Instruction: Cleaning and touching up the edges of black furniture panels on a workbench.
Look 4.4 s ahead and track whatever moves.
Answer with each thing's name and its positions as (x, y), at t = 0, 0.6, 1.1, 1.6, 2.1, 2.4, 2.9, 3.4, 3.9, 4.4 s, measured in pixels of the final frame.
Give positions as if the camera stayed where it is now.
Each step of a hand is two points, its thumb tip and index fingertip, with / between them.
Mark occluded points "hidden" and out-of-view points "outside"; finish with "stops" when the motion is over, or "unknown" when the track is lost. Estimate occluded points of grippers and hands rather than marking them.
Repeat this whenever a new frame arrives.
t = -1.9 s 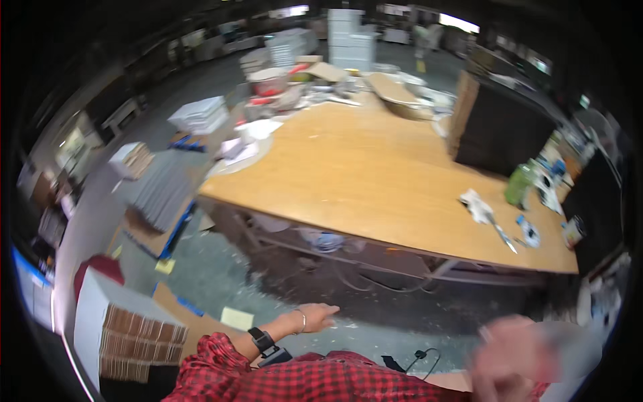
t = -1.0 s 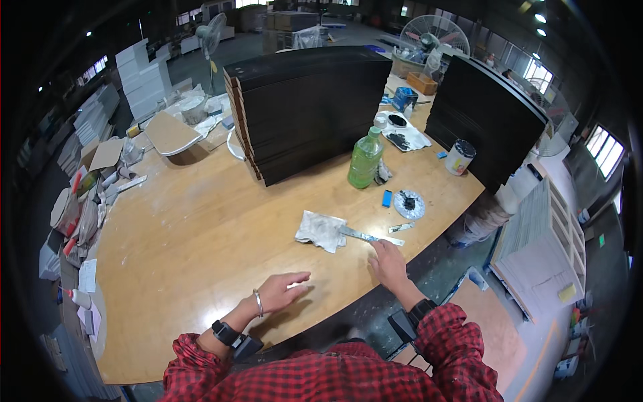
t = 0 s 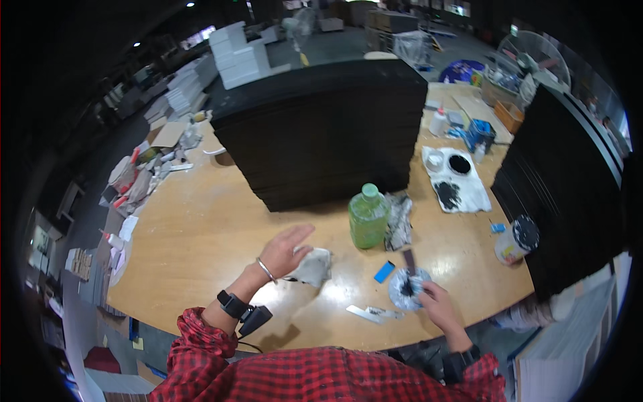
putty knife with worn blue handle: (413, 273) (321, 283) (299, 311) (280, 340) (281, 333) (281, 330) (264, 343) (267, 349) (266, 351) (273, 350)
long silver blade: (364, 315) (352, 308) (351, 316) (336, 307) stops
short stained metal blade: (383, 313) hidden hidden (367, 294) (398, 295) (315, 307) (262, 340) (264, 345) (260, 347) (265, 350)
left hand: (310, 249)/(313, 229) (321, 269)/(332, 274) (307, 309)/(303, 327) (276, 336)/(278, 346) (290, 352)/(288, 358) (278, 334)/(284, 338) (268, 350)/(275, 354) (268, 352)/(272, 358) (269, 357)/(272, 352) (275, 355)/(282, 354)
right hand: (420, 295)/(417, 287) (355, 315)/(353, 308) (360, 310)/(361, 308) (362, 301)/(363, 292) (403, 297)/(408, 293) (320, 318)/(316, 304) (277, 349)/(267, 339) (276, 352)/(268, 346) (270, 354)/(266, 345) (275, 355)/(269, 342)

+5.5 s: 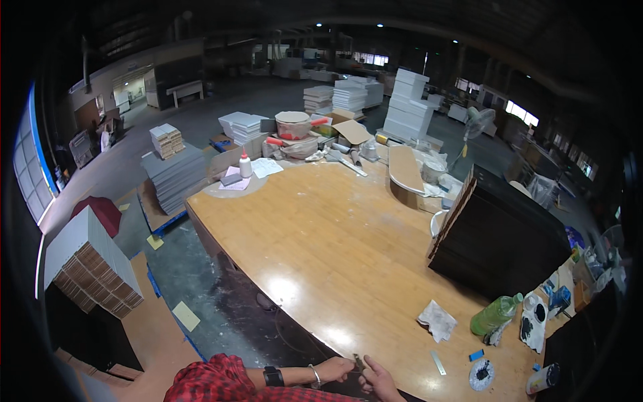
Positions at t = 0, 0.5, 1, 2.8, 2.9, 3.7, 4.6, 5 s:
stained white rag: (437, 321) (437, 321) (437, 321) (437, 321) (437, 321) (437, 321) (322, 337) (420, 307)
long black furniture panel: (523, 193) (523, 193) (523, 193) (535, 215) (537, 217) (513, 215) (357, 317) (341, 326)
putty knife with worn blue handle: hidden (357, 373) (380, 368) (495, 397) (494, 389) (504, 380) stops
short stained metal blade: (359, 362) (357, 366) (424, 371) (495, 389) (497, 392) (512, 372) hidden hidden
left hand: (355, 364)/(351, 373) (361, 379)/(346, 384) (377, 374)/(371, 378) (480, 206)/(479, 193) (483, 208)/(477, 195) (396, 218)/(406, 215) (295, 353)/(303, 350) (280, 344)/(287, 345)
right hand: (365, 370)/(362, 358) (363, 379)/(355, 376) (422, 380)/(420, 373) (480, 391)/(482, 386) (484, 393)/(486, 389) (445, 364)/(452, 348) (335, 345)/(335, 331) (402, 315)/(412, 305)

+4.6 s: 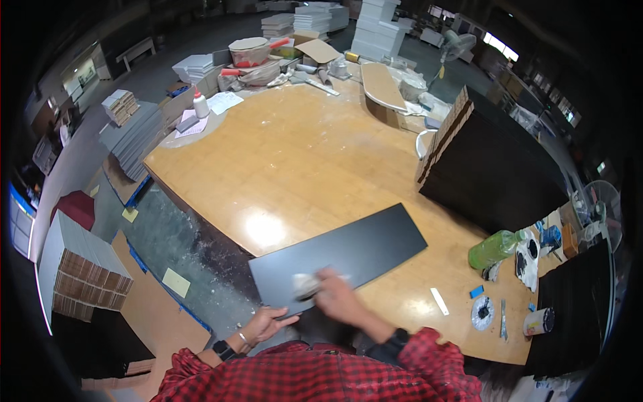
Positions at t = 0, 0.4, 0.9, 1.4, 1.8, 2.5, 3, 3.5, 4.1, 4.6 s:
stained white rag: (307, 285) (408, 235) (403, 224) (290, 248) (356, 222) (400, 241) (412, 244) (454, 264) stops
long black furniture panel: (342, 257) (326, 270) (327, 265) (337, 252) (339, 258) (334, 252) (323, 245) (323, 238) (330, 235) (340, 246)
long silver blade: (439, 300) (439, 300) (439, 300) (439, 300) (439, 300) (439, 300) (431, 299) (424, 298) (425, 299) (404, 276)
left hand: (283, 308)/(291, 303) (265, 302)/(273, 300) (237, 278)/(253, 279) (242, 267)/(271, 271) (244, 266)/(286, 275) (260, 267)/(271, 273) (238, 248)/(249, 256) (243, 228)/(238, 237) (246, 225)/(239, 237) (261, 222)/(247, 235)
right hand: (323, 294)/(320, 276) (389, 246)/(399, 234) (397, 238)/(403, 227) (293, 262)/(286, 246) (332, 239)/(331, 223) (387, 261)/(392, 242) (413, 260)/(416, 246) (425, 304)/(426, 298) (425, 300)/(424, 297) (407, 279)/(405, 274)

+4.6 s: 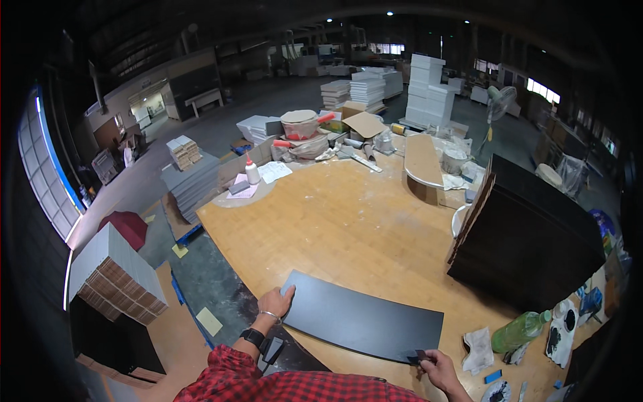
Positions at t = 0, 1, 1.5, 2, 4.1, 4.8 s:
long black furniture panel: (362, 321) (362, 320) (363, 319) (363, 318) (378, 315) (378, 314)
long silver blade: (415, 358) (400, 322) (381, 336) (382, 337) (320, 324) (331, 327)
left hand: (293, 287)/(279, 295) (286, 281)/(276, 288) (286, 280)/(276, 288) (287, 279)/(276, 285) (299, 295)/(297, 302) (300, 294)/(298, 302)
right hand: (422, 361)/(422, 355) (409, 331)/(409, 327) (391, 344)/(389, 340) (392, 344)/(390, 341) (331, 332)/(327, 328) (341, 334)/(337, 331)

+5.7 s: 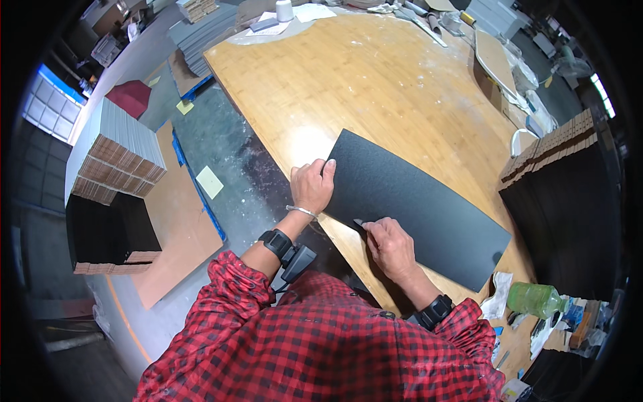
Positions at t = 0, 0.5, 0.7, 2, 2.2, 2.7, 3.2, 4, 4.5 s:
stained white rag: (496, 295) (496, 295) (496, 295) (496, 295) (500, 287) (481, 208) (320, 221) (471, 249) (351, 192)
long black furniture panel: (416, 209) (417, 209) (417, 208) (370, 220) (377, 221) (361, 202) (368, 205) (356, 204) (367, 222)
long silver blade: (361, 223) (336, 214) (337, 210) (458, 308) (460, 316) stops
left hand: (333, 162)/(326, 171) (328, 160)/(325, 170) (328, 160)/(325, 170) (245, 192)/(256, 170) (263, 201)/(281, 183) (264, 184)/(277, 194) (249, 175)/(290, 191) (254, 184)/(261, 181) (268, 210)/(274, 200)
right hand: (372, 234)/(369, 227) (351, 222)/(346, 215) (349, 219)/(345, 212) (456, 309)/(466, 299) (476, 290)/(496, 282) (478, 218)/(472, 213) (326, 247)/(316, 220) (460, 254)/(465, 245) (351, 213)/(343, 187)

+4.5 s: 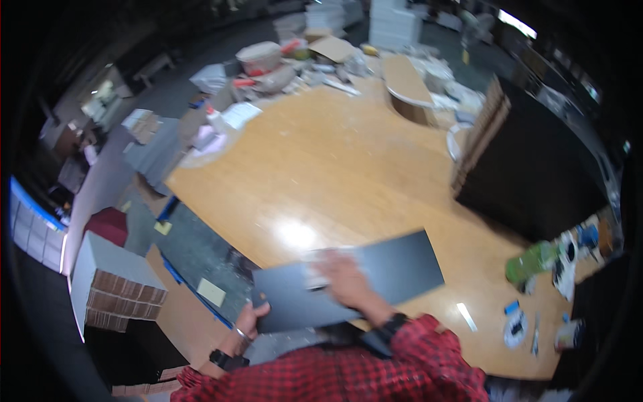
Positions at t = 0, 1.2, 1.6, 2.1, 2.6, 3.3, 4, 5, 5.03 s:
stained white rag: (325, 266) (409, 257) (404, 258) (431, 252) (431, 254) (478, 223) (529, 165) (504, 190) (502, 189)
long black furniture panel: (352, 281) (318, 270) (312, 268) (247, 205) (243, 194) stops
left hand: (268, 304)/(270, 294) (227, 291)/(246, 288) (275, 293)/(289, 292) (226, 237)/(240, 234) (297, 226)/(316, 230) (478, 366)/(488, 354) (473, 331)/(483, 320) (471, 324)/(485, 314) (472, 324)/(486, 314)
right hand: (335, 281)/(319, 264) (404, 278)/(403, 256) (401, 280)/(399, 258) (424, 267)/(427, 250) (427, 268)/(429, 252) (480, 234)/(475, 234) (540, 169)/(529, 163) (526, 187)/(517, 175) (528, 187)/(519, 175)

